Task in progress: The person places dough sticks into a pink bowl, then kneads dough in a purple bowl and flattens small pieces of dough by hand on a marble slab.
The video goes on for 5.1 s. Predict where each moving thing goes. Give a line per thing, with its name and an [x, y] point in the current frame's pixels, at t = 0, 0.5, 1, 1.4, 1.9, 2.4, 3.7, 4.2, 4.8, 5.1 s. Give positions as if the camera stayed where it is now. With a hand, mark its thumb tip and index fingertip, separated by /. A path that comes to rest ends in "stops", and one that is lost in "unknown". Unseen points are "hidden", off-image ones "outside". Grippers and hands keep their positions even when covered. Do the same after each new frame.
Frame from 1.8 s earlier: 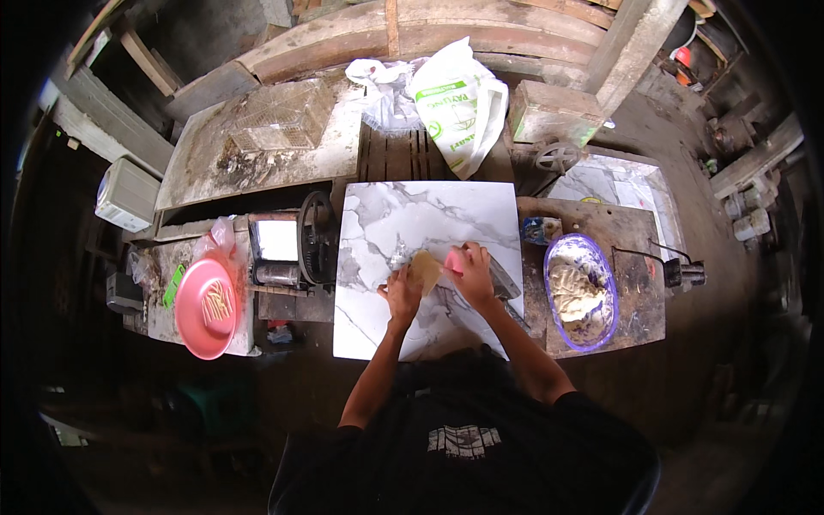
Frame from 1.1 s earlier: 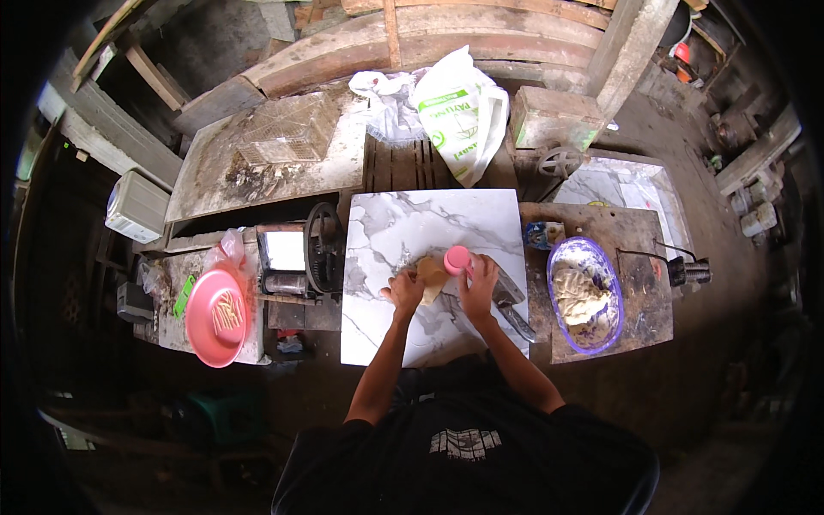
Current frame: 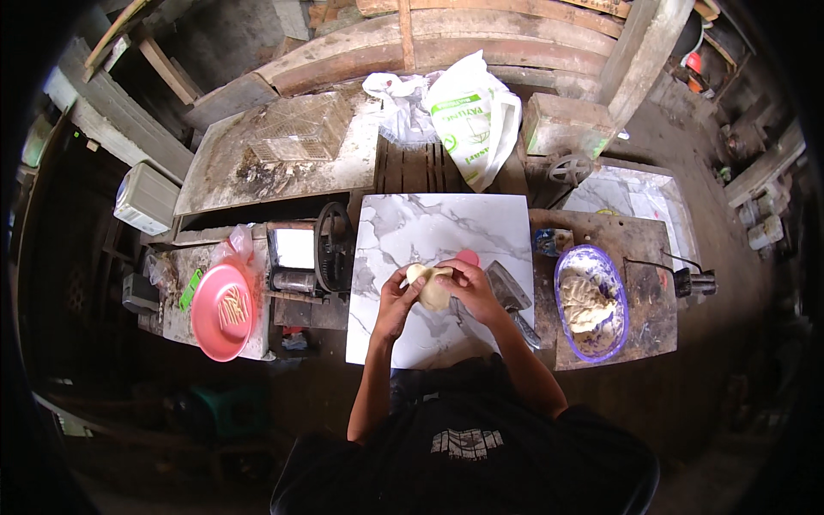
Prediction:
small piece of pale dough: [431, 285] [435, 261] [440, 260] [446, 264] [431, 261] [441, 290] [436, 265] [432, 290] [441, 296] [440, 293]
small pink plastic cup: [466, 261] [466, 261] [466, 261] [466, 261] [466, 261] [466, 261] [466, 261] [466, 261] [466, 261] [455, 274]
left hand: [422, 283]/[421, 268] [421, 258]/[424, 251] [422, 255]/[425, 249] [438, 262]/[440, 253] [410, 259]/[413, 251] [435, 301]/[433, 286] [424, 268]/[420, 259] [416, 288]/[413, 279] [442, 317]/[439, 295] [449, 317]/[450, 294]
right hand: [440, 287]/[437, 275] [443, 265]/[441, 258] [449, 258]/[447, 255] [453, 256]/[449, 253] [455, 260]/[452, 255] [446, 283]/[444, 281] [453, 271]/[453, 264] [449, 313]/[446, 303] [465, 277]/[479, 245] [458, 287]/[474, 259]

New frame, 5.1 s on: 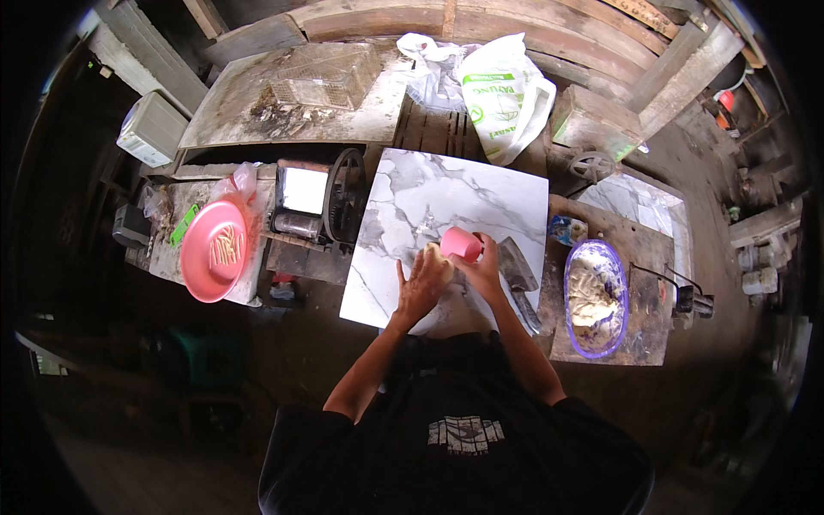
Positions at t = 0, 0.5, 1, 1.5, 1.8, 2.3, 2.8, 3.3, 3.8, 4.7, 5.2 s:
small pink plastic cup: [460, 245] [466, 244] [446, 260] [432, 265] [433, 260] [438, 246] [429, 250] [428, 248] [430, 245] [425, 252] [441, 242]
left hand: [440, 289]/[445, 265] [451, 286]/[448, 260] [433, 282]/[423, 258] [435, 289]/[425, 266] [434, 291]/[423, 266] [428, 293]/[421, 270] stops
right hand: [455, 260]/[475, 235] [467, 248]/[483, 234] [439, 275]/[449, 244] [429, 271]/[439, 253] [432, 268]/[440, 248] [430, 264]/[433, 246] [430, 264]/[427, 246] [428, 263]/[425, 246] [431, 262]/[426, 246] [427, 268]/[420, 252] [439, 260]/[440, 239]

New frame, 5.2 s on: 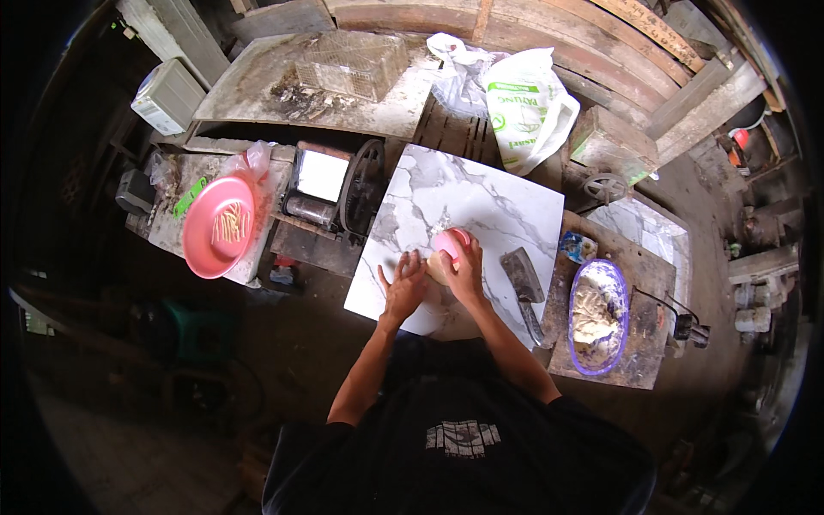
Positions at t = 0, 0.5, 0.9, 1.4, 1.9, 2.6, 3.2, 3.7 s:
small pink plastic cup: [449, 245] [448, 251] [442, 252] [432, 253] [454, 262] [469, 249] [454, 254] [439, 263]
right hand: [443, 262]/[446, 241] [437, 272]/[435, 252] [436, 269]/[433, 250] [432, 270]/[431, 250] [447, 278]/[452, 255] [457, 270]/[458, 249] [440, 281]/[437, 265] [436, 278]/[434, 261]

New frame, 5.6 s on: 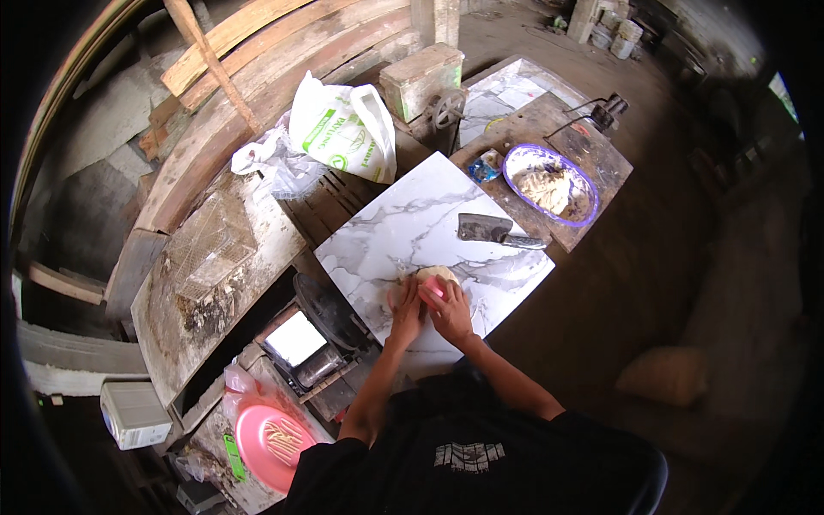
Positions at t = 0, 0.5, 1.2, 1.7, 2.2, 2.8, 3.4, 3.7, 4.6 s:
small pink plastic cup: [434, 290] [443, 282] [445, 277] [440, 280] [443, 276] [438, 279] [449, 281] [445, 275] [444, 275]
right hand: [433, 310]/[429, 288] [438, 305]/[439, 279] [436, 296]/[446, 270] [434, 301]/[441, 274] [439, 296]/[447, 267] [437, 299]/[442, 272] [449, 299]/[450, 272] [446, 293]/[451, 268] [440, 301]/[444, 275]

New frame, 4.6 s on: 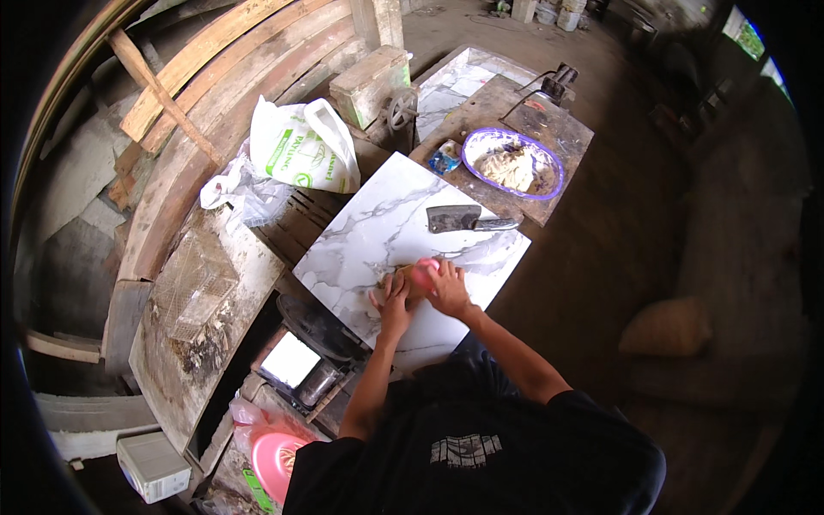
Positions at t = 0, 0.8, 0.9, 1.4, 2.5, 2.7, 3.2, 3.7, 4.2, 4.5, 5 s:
small piece of pale dough: [412, 283] [415, 280] [415, 279] [415, 283] [396, 288] [398, 284] [402, 293] [392, 296] [397, 298] [426, 293] [401, 299]
small pink plastic cup: [425, 273] [421, 274] [423, 264] [424, 267] [405, 266] [424, 284] [414, 280] [412, 290] [401, 285] hidden hidden
left hand: [418, 304]/[408, 281] [419, 301]/[410, 278] [420, 300]/[411, 277] [437, 313]/[424, 295] [422, 307]/[402, 297] [434, 305]/[412, 295] [440, 309]/[421, 299] [426, 315]/[405, 307] [438, 313]/[419, 304] [446, 311]/[430, 301] [435, 311]/[418, 301]
right hand: [426, 299]/[425, 273] [424, 296]/[421, 273] [425, 288]/[424, 262] [430, 287]/[424, 263] [424, 280]/[399, 262] [444, 290]/[419, 281] [432, 281]/[394, 277] [431, 294]/[407, 291] [405, 294]/[398, 284] [389, 285]/[379, 277] [398, 293]/[390, 287]

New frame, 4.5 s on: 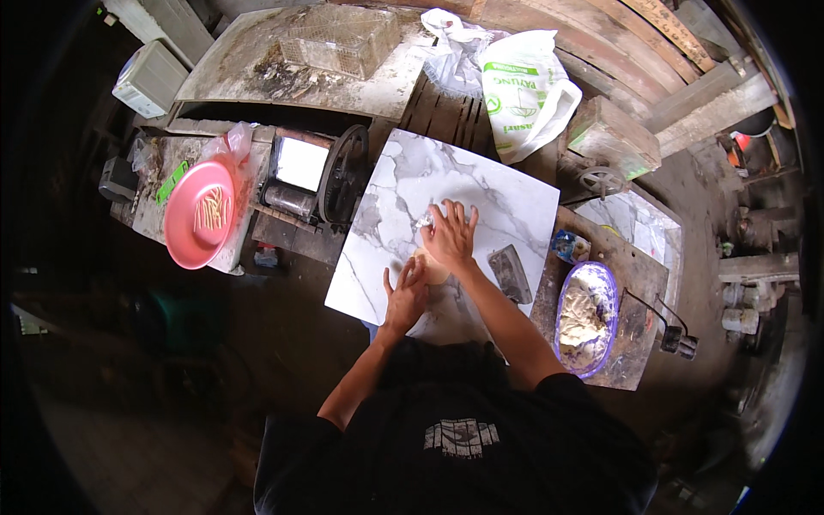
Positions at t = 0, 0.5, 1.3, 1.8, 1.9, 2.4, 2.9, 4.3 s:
small piece of pale dough: [434, 267] [420, 245] [429, 258] [432, 264] [421, 258] [436, 234] [432, 267] [428, 233]
left hand: [423, 293]/[427, 274] [419, 282]/[423, 262] [419, 284]/[423, 263] [419, 286]/[424, 265] [419, 283]/[424, 263] [418, 264]/[420, 251] [413, 286]/[414, 268] [400, 276]/[401, 264]
right hand: [429, 228]/[434, 216] [424, 240]/[428, 229] [428, 226]/[431, 218] [427, 229]/[432, 224] [425, 239]/[430, 230] [437, 271]/[440, 254] [427, 224]/[433, 229] [410, 253]/[413, 254]

